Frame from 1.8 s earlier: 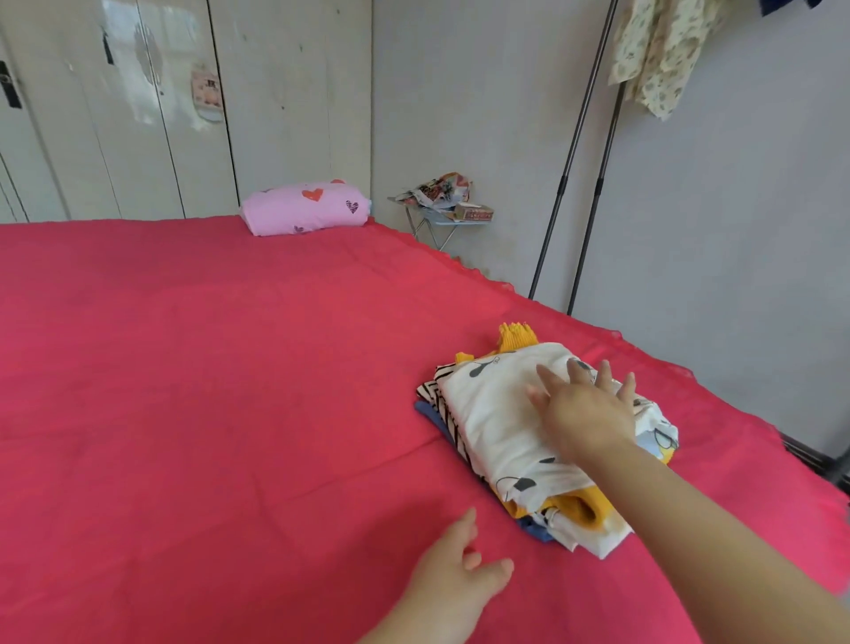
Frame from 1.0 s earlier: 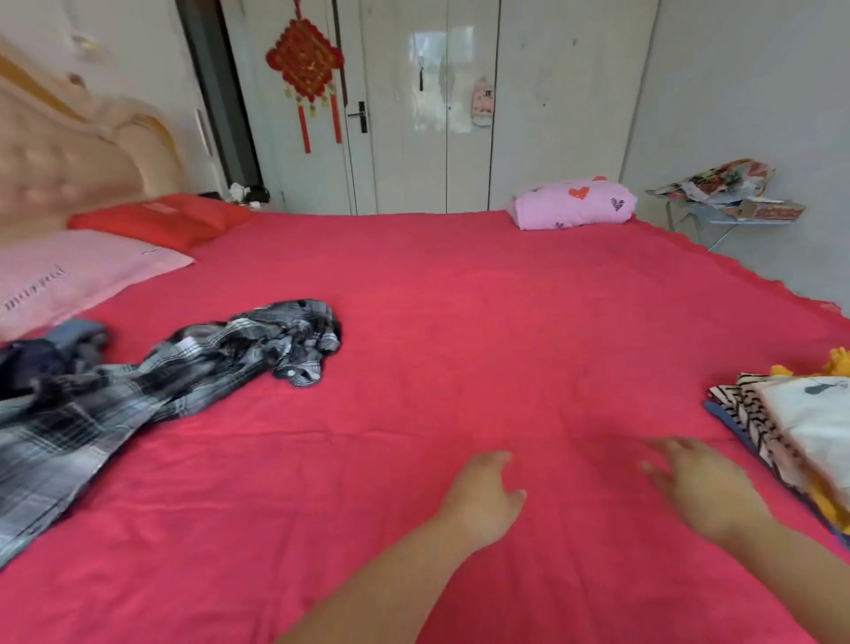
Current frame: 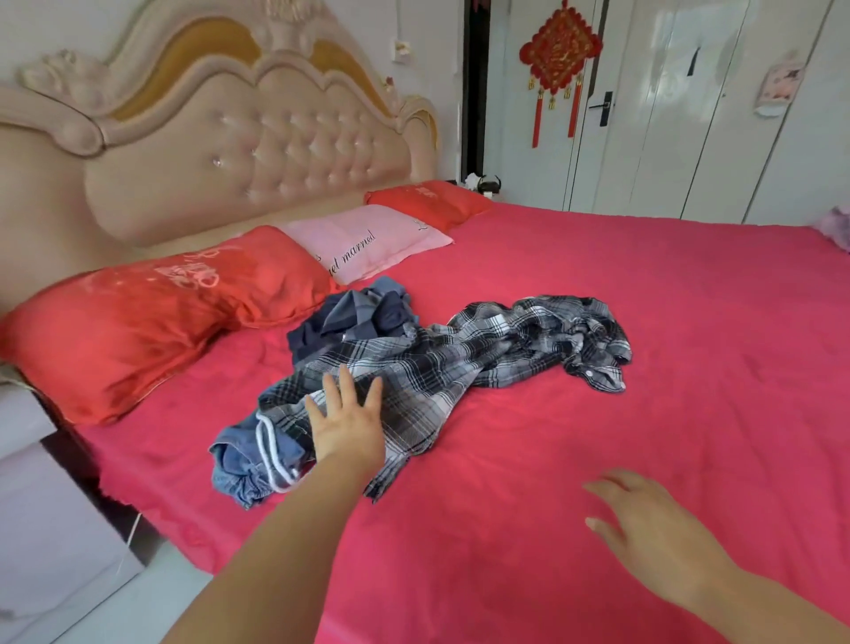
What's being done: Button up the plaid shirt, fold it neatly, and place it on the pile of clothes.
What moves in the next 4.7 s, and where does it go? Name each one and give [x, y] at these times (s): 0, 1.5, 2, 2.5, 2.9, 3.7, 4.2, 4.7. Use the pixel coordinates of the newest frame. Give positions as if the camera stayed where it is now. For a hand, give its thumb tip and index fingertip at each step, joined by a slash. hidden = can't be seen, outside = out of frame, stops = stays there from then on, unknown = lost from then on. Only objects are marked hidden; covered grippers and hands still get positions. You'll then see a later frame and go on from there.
black and grey plaid shirt: [445, 361] [825, 603] [759, 629] [739, 605] [693, 564] outside outside outside
left hand: [370, 428]/[372, 368] [834, 567]/outside [816, 591]/[708, 540] [772, 533]/[819, 549] outside unknown
right hand: [578, 508]/[568, 467] outside outside outside [808, 504]/[781, 416] unknown

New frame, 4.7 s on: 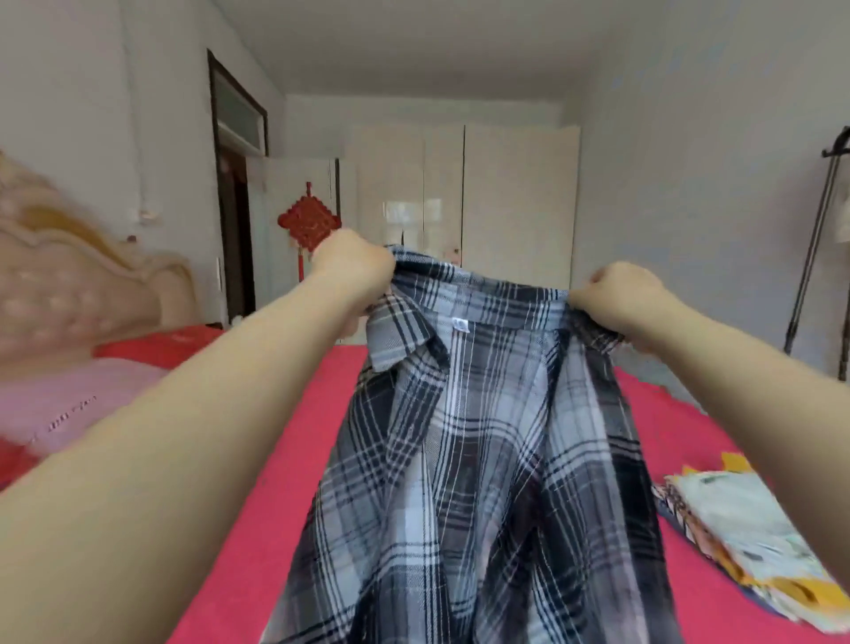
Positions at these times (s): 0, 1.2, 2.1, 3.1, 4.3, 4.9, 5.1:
black and grey plaid shirt: [485, 478] outside outside outside outside stops
left hand: [374, 260]/[384, 260] outside outside outside outside outside outside
right hand: [575, 294]/[588, 311] outside outside outside outside outside outside

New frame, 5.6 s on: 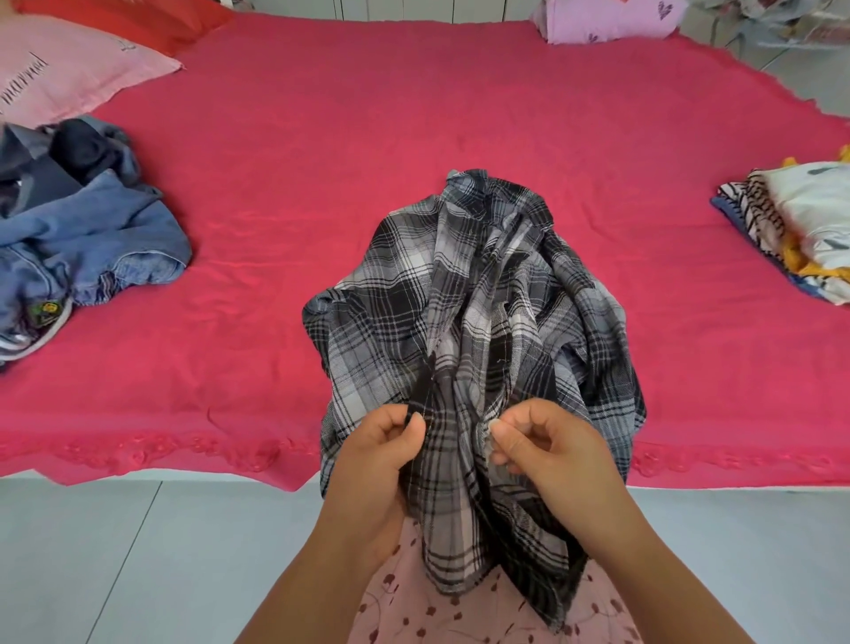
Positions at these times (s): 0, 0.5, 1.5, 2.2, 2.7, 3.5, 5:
left hand: [426, 419]/[438, 423] [442, 441]/[455, 406] [425, 430]/[442, 436] [426, 403]/[418, 395] [397, 311]/[401, 323] [475, 400]/[475, 388] [469, 424]/[472, 430]
right hand: [492, 423]/[495, 441] [495, 422]/[499, 439] [517, 414]/[515, 432] [503, 417]/[503, 432] [550, 370]/[554, 390] [477, 399]/[482, 408] [473, 426]/[476, 414]

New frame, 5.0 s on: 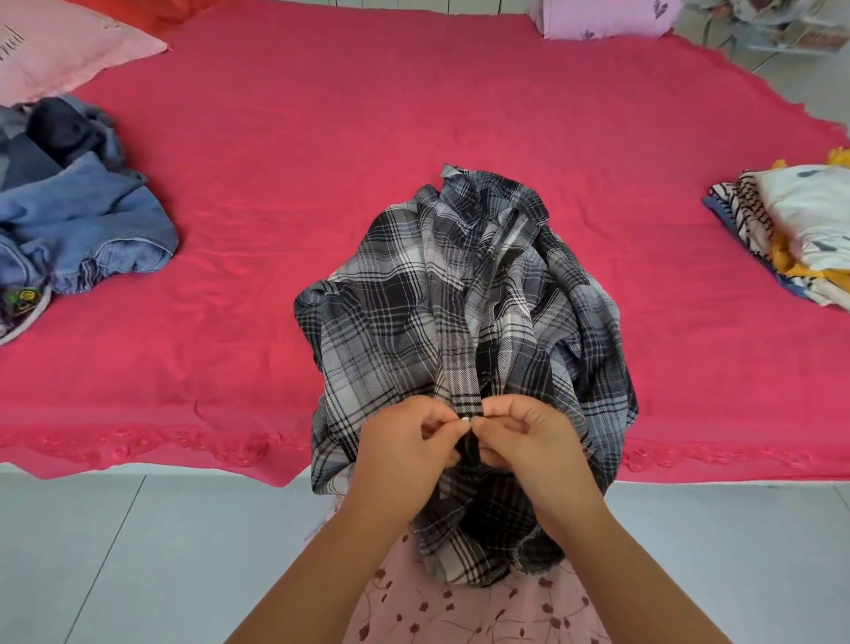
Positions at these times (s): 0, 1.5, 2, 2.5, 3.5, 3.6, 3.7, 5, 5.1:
left hand: [464, 420]/[467, 426] [455, 432]/[461, 437] [452, 402]/[435, 415] [443, 348]/[440, 350] [472, 346]/[461, 330] [476, 345]/[462, 326] [472, 344]/[459, 323] [456, 342]/[445, 322] [464, 347]/[451, 323]
right hand: [468, 421]/[471, 410] [461, 444]/[463, 434] [472, 368]/[478, 359] [474, 351]/[499, 371] [477, 354]/[475, 345] [477, 357]/[471, 348] [476, 355]/[470, 339] [468, 349]/[470, 345] [469, 354]/[470, 347]

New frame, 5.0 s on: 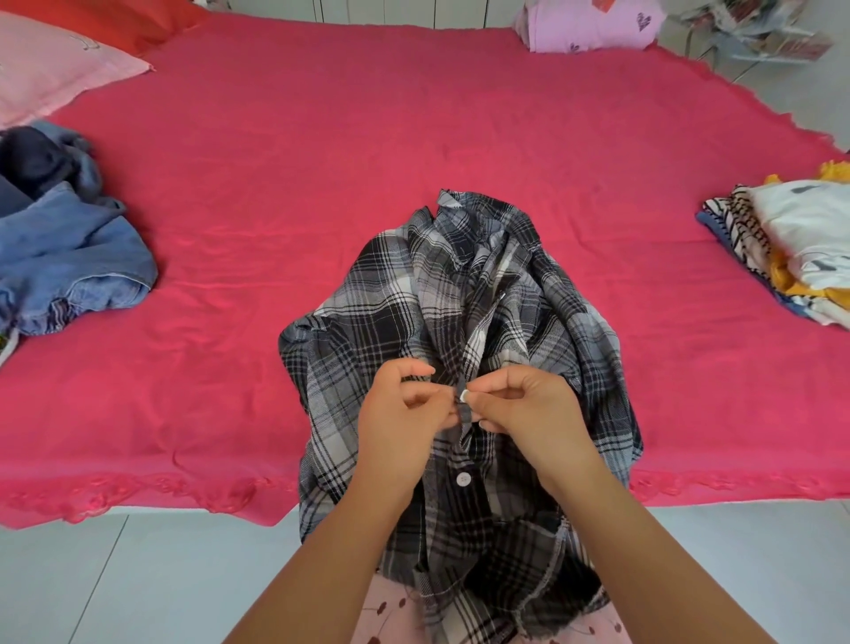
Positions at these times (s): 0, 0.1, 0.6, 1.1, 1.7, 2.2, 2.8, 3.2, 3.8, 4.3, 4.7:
black and grey plaid shirt: [464, 409] [464, 409] [466, 405] [467, 410] [466, 410] [467, 419] [469, 421] [468, 423] [461, 424] [470, 433] [468, 436]
left hand: [449, 386]/[437, 365] [458, 391]/[443, 366] [467, 395]/[461, 371] [458, 392]/[457, 372] [465, 405]/[453, 382] [444, 369]/[438, 361] [470, 425]/[460, 394] [451, 391]/[450, 386] [454, 446]/[446, 444] [473, 416]/[467, 412] [462, 469]/[459, 429]
right hand: [462, 393]/[464, 390] [464, 397]/[465, 392] [473, 392]/[475, 379] [471, 396]/[476, 373] [472, 404]/[473, 369] [470, 562]/[442, 568] [472, 391]/[477, 386] [498, 387]/[512, 378] [459, 455]/[460, 451] [484, 439]/[489, 438] [482, 438]/[487, 436]

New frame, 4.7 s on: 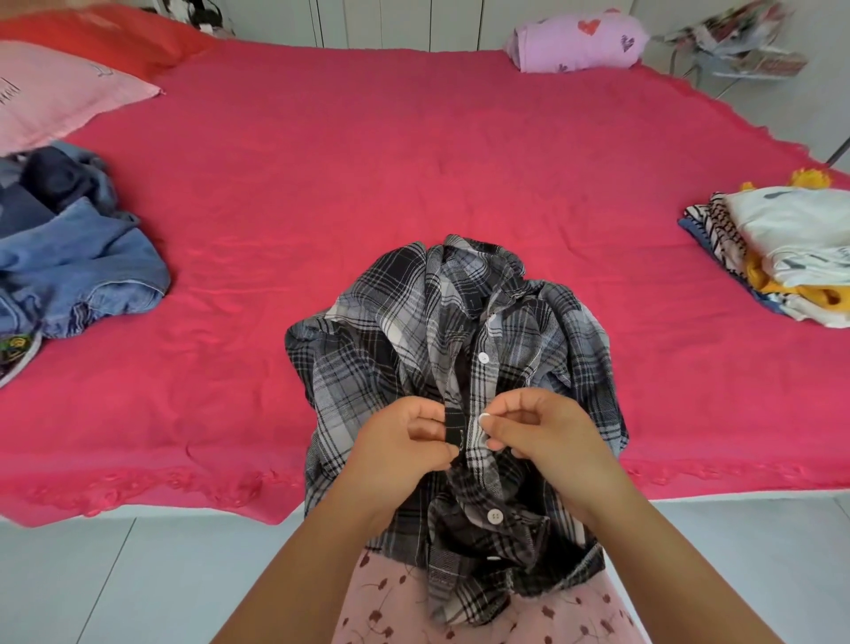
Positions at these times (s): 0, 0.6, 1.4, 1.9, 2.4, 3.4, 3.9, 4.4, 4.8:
left hand: [458, 449]/[455, 414] [464, 413]/[467, 382] [464, 431]/[474, 402] [465, 423]/[464, 401] [472, 428]/[480, 412] [467, 422]/[466, 402] [455, 438]/[454, 423] [457, 352]/[445, 350] [464, 392]/[437, 380]
right hand: [475, 420]/[480, 417] [474, 416]/[473, 413] [471, 427]/[474, 419] [470, 436]/[478, 418] [466, 411]/[464, 415] [469, 423]/[474, 406] [462, 436]/[452, 415] [464, 374]/[463, 364] [462, 387]/[466, 387]

